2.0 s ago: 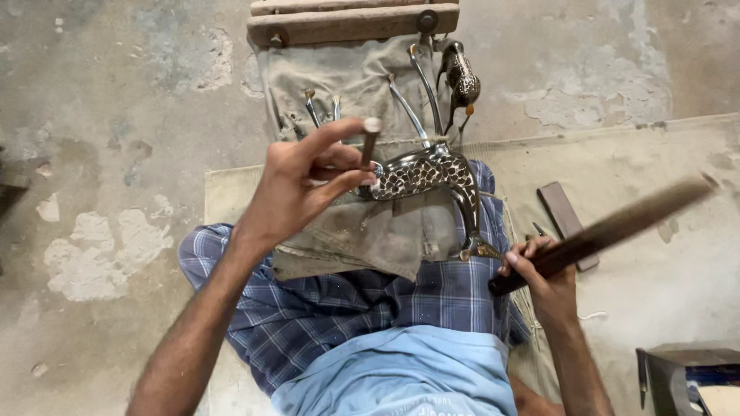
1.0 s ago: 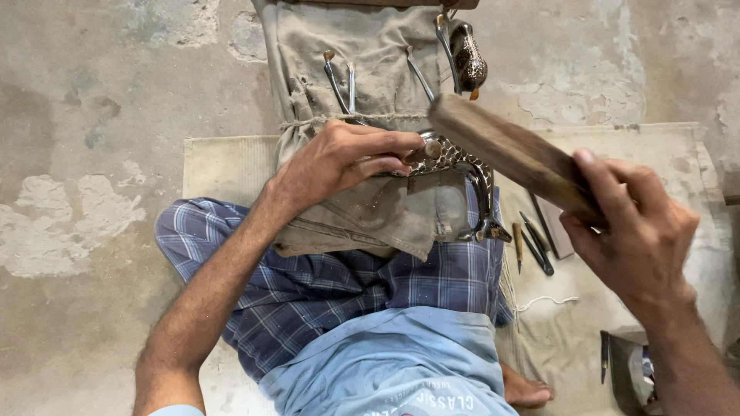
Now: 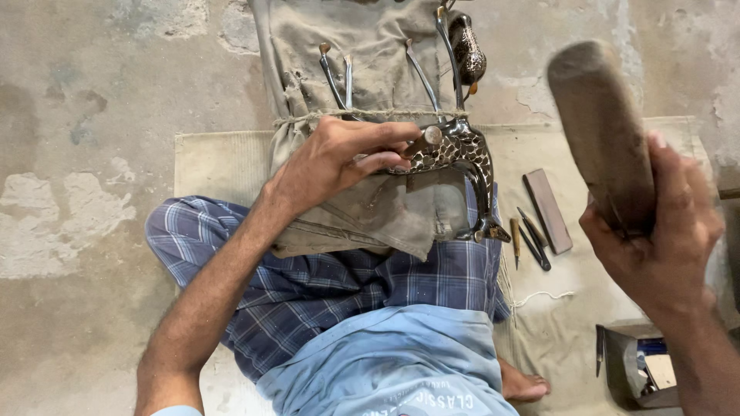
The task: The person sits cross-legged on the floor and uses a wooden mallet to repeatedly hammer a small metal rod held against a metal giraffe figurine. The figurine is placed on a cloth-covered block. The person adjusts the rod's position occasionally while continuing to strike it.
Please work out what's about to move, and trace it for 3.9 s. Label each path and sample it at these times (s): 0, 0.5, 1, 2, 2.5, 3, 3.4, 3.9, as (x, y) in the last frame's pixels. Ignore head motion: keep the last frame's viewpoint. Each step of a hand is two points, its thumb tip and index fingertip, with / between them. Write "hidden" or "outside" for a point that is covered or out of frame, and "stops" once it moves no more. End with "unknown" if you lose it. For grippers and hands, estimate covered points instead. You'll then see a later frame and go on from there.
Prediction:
wooden mallet: (606, 144) (527, 164) (533, 155) (607, 194) (553, 188) (592, 254) (532, 192) (536, 196)
small metal rod: (421, 142) (420, 142) (424, 141) (428, 149) (443, 164) (448, 185) (442, 160) (442, 163)
left hand: (401, 164)/(419, 132) (402, 165)/(419, 134) (402, 162)/(422, 135) (400, 170)/(424, 138) (406, 178)/(438, 156) (401, 172)/(445, 168) (413, 178)/(440, 148) (409, 182)/(437, 154)
right hand: (589, 199)/(628, 148) (588, 207)/(582, 150) (593, 211)/(588, 150) (562, 212)/(599, 162) (549, 230)/(573, 192) (551, 229)/(566, 215) (539, 234)/(563, 187) (574, 221)/(582, 186)

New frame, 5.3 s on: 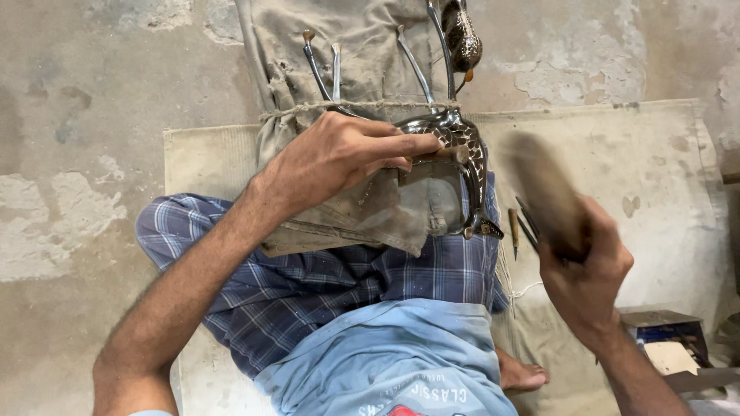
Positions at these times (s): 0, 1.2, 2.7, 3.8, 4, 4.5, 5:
wooden mallet: (548, 199) (564, 196) (537, 199) (566, 213) (547, 200) (588, 212) (613, 223)
small metal rod: (441, 154) (437, 149) (442, 159) (449, 165) (450, 161) (454, 161) (458, 164)
right hand: (550, 234)/(585, 198) (546, 242)/(579, 213) (551, 217)/(564, 191) (548, 227)/(580, 208) (547, 230)/(570, 210) (541, 224)/(562, 215) (545, 226)/(561, 216)

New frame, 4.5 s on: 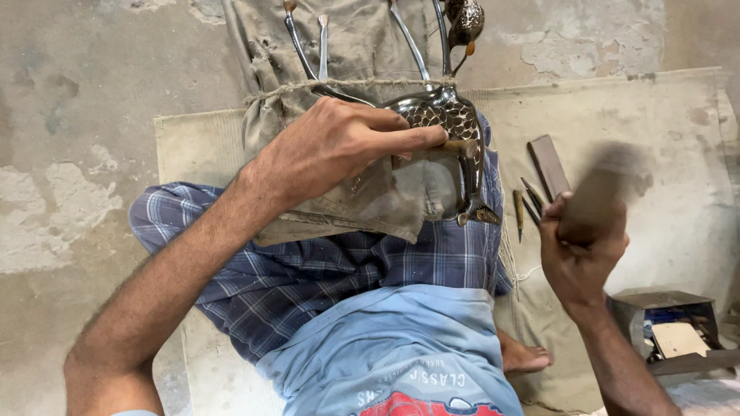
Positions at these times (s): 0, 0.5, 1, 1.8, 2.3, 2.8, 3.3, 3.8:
wooden mallet: (599, 196) (627, 208) (548, 197) (556, 143) (504, 81) (437, 139) (423, 167) (633, 41)
small metal rod: (453, 146) (457, 149) (456, 151) (328, 145) (319, 150) (328, 155) (338, 160) (301, 95)
left hand: (394, 149)/(446, 133) (395, 153)/(447, 135) (392, 150)/(448, 139) (355, 163)/(325, 128) (348, 148)/(323, 133) (361, 170)/(340, 145) (367, 160)/(335, 145) (335, 126)/(292, 84)
right hand: (548, 209)/(571, 200) (552, 212)/(570, 201) (544, 217)/(563, 198) (545, 201)/(581, 155) (567, 147)/(574, 63) (524, 140)/(429, 116) (512, 172)/(403, 166) (706, 115)/(688, 87)

